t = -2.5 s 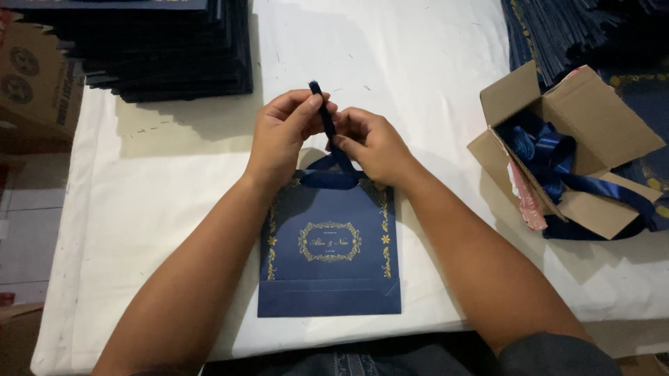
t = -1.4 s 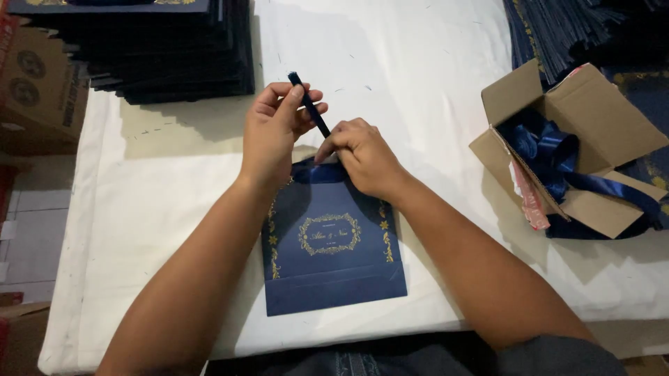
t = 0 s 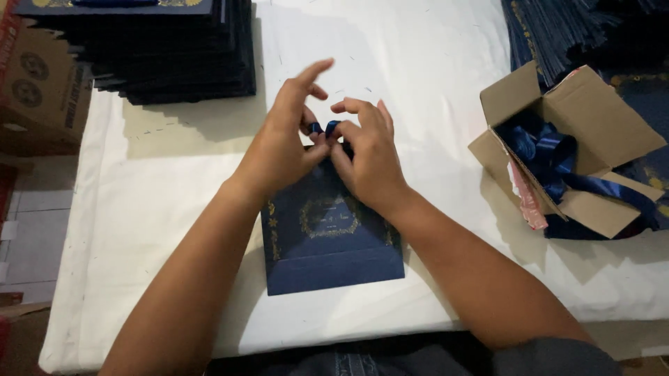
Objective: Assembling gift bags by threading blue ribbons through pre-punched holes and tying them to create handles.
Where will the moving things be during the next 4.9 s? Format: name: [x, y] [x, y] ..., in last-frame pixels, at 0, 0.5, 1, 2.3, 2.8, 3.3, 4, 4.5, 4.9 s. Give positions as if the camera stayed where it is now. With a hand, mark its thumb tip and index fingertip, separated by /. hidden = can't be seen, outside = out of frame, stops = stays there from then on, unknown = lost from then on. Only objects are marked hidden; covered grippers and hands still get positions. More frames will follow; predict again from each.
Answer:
blue satin ribbon: [327, 131] [330, 125] [330, 124] [342, 128] [334, 122] [336, 122] [341, 112] [349, 136] [351, 133]
left hand: [321, 138]/[329, 65] [320, 128]/[327, 68] [324, 130]/[343, 82] [341, 125]/[340, 118] [327, 112]/[331, 117] [329, 110]/[331, 115] [328, 117]/[338, 97] [351, 131]/[357, 130] [352, 134]/[357, 133]
right hand: [333, 136]/[336, 143] [339, 129]/[337, 132] [337, 128]/[338, 130] [346, 126]/[344, 121] [338, 123]/[341, 123] [340, 124]/[340, 123] [346, 114]/[341, 116] [348, 112]/[341, 115] [356, 107]/[347, 111]

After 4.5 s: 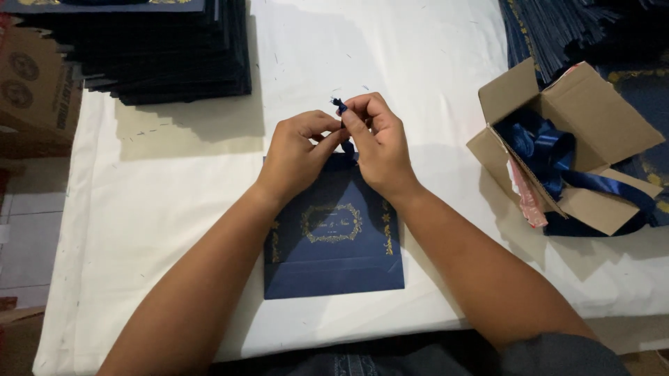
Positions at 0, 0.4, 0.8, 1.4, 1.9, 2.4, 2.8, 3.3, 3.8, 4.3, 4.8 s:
navy gift bag with gold floral border: [332, 222] [332, 222] [332, 222] [390, 178] [449, 271] [454, 284] [434, 256] [429, 239] [447, 167] [382, 231] [385, 234]
blue satin ribbon: [346, 136] [348, 133] [344, 134] [453, 125] [520, 329] [431, 313] [422, 305] [384, 255] [361, 103] hidden hidden
left hand: [348, 131]/[354, 130] [349, 134]/[355, 133] [346, 132]/[338, 133] [355, 165]/[341, 144] [399, 312]/[378, 316] [417, 347]/[386, 285] [418, 333]/[378, 269] [405, 281]/[399, 247] [313, 152]/[306, 139] [320, 142]/[318, 103] [379, 211]/[385, 159]
right hand: [345, 111]/[338, 115] [353, 106]/[344, 110] [335, 117]/[332, 108] [542, 49]/[506, 48] [658, 370]/[613, 338] outside/[424, 272] [431, 349]/[440, 253] [458, 296]/[473, 253] [469, 275]/[572, 245] [409, 323]/[390, 246] [594, 180]/[619, 186]

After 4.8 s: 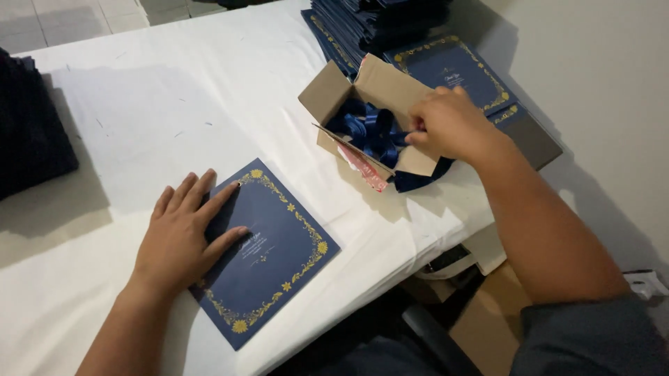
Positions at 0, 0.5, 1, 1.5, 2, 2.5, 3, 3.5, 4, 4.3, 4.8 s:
navy gift bag with gold floral border: [261, 251] [250, 258] [242, 252] stops
blue satin ribbon: [402, 138] [407, 93] [299, 146] [291, 201] [310, 194] [297, 178] [291, 176] [299, 182] [306, 183] [309, 185] [311, 186]
left hand: [245, 232]/[235, 182] [242, 241]/[238, 188] [211, 260]/[134, 189] [205, 234]/[203, 238] [235, 224]/[228, 224] [208, 210]/[211, 214] [222, 219]/[222, 219] [206, 211]/[197, 197] [202, 209]/[201, 204] [202, 209]/[200, 193] [210, 217]/[212, 209]
right hand: [406, 138]/[423, 137] [419, 89]/[425, 88] [207, 205]/[190, 201] [317, 198]/[324, 195] [205, 239]/[182, 206] [212, 214]/[204, 193] [210, 230]/[194, 197] [213, 206]/[209, 202] [217, 206]/[215, 209] [222, 203]/[222, 209] [221, 209]/[216, 207]

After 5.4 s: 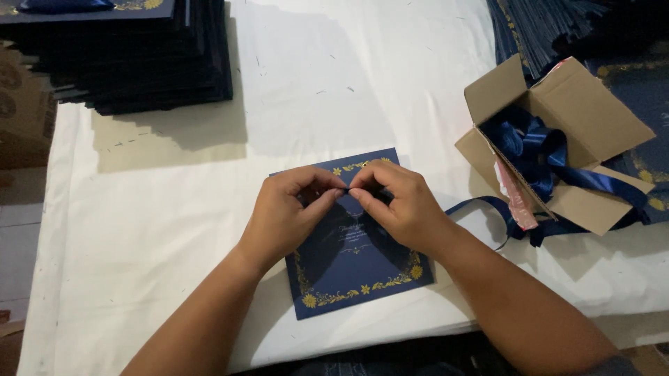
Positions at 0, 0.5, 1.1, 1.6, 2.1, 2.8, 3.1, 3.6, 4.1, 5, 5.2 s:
navy gift bag with gold floral border: [351, 232] [351, 232] [351, 232] [351, 232] [349, 229] [350, 243] [353, 252] [355, 258] stops
blue satin ribbon: [462, 205] [456, 203] [461, 207] [457, 210] [473, 207] [469, 204] [466, 204] [463, 204] [463, 205] [368, 191] [361, 178]
left hand: [338, 195]/[343, 187] [336, 197]/[344, 191] [334, 196]/[343, 190] [337, 192]/[342, 192] [344, 159]/[345, 147] [348, 170]/[346, 169] [346, 180]/[348, 181] [347, 185]/[355, 186] [354, 190]/[354, 185] [348, 161]/[346, 136] [373, 184]/[371, 161]
right hand: [355, 190]/[351, 189] [354, 194]/[347, 194] [354, 189]/[349, 194] [350, 189]/[346, 187] [366, 169]/[365, 170] [368, 175]/[374, 179] [368, 182]/[374, 184] [364, 184]/[370, 189] [362, 184]/[368, 187] [380, 188]/[358, 153] [363, 177]/[348, 161]

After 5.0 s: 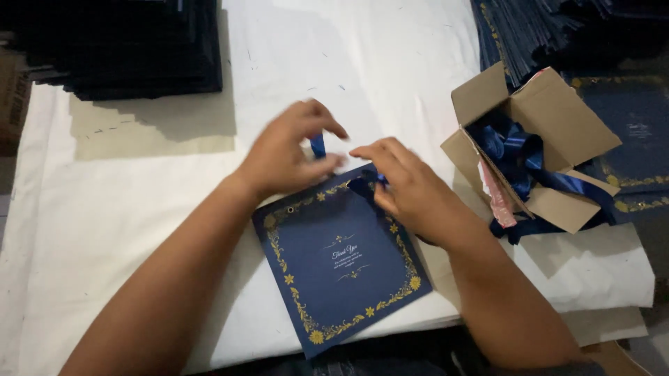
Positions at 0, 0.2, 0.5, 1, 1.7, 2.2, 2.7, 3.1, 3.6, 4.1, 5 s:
blue satin ribbon: [361, 186] [354, 173] [369, 162] [345, 158] [287, 149] [320, 189] [317, 181] [319, 174] [329, 178] stops
left hand: [341, 156]/[340, 131] [365, 180]/[363, 157] [333, 95]/[345, 111] [338, 157]/[336, 175] [187, 96]/[197, 93] [315, 183]/[310, 163] [302, 175]/[293, 143] [295, 176]/[296, 169] [293, 179]/[299, 170] [296, 184]/[302, 175] [293, 184]/[300, 181]
right hand: [372, 184]/[352, 148] [357, 171]/[343, 154] [381, 175]/[373, 174] [340, 175]/[351, 173] [347, 182]/[345, 192] [306, 189]/[297, 139] [300, 185]/[299, 175] [306, 174]/[306, 172] [309, 177]/[306, 178] stops

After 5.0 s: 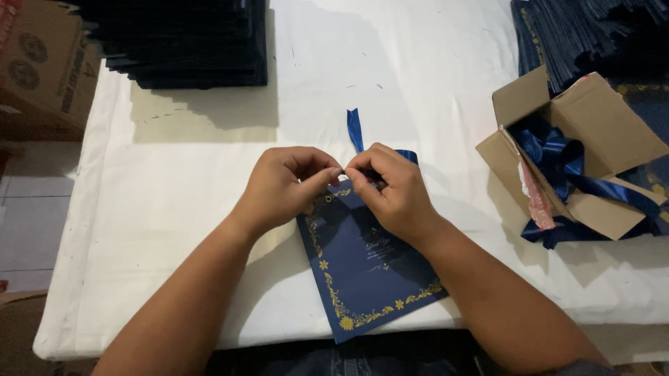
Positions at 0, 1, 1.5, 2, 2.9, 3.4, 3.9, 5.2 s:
navy gift bag with gold floral border: [374, 251] [374, 243] [381, 230] [382, 234] [383, 237] [383, 253] [386, 250] [387, 239]
blue satin ribbon: [371, 172] [398, 152] [385, 148] [384, 150] [416, 136] [351, 188] [340, 203] [335, 176]
left hand: [335, 175]/[342, 172] [323, 188]/[321, 192] [325, 178]/[335, 186] [331, 195]/[338, 193] [318, 172]/[324, 156] [290, 147]/[301, 127] [308, 207]/[316, 205] [317, 165]/[319, 161]
right hand: [348, 167]/[347, 173] [344, 179]/[348, 181] [343, 188]/[352, 194] [338, 193]/[348, 200] [323, 227]/[343, 182] [331, 215]/[339, 170] [337, 227]/[337, 200] [341, 217]/[347, 192]

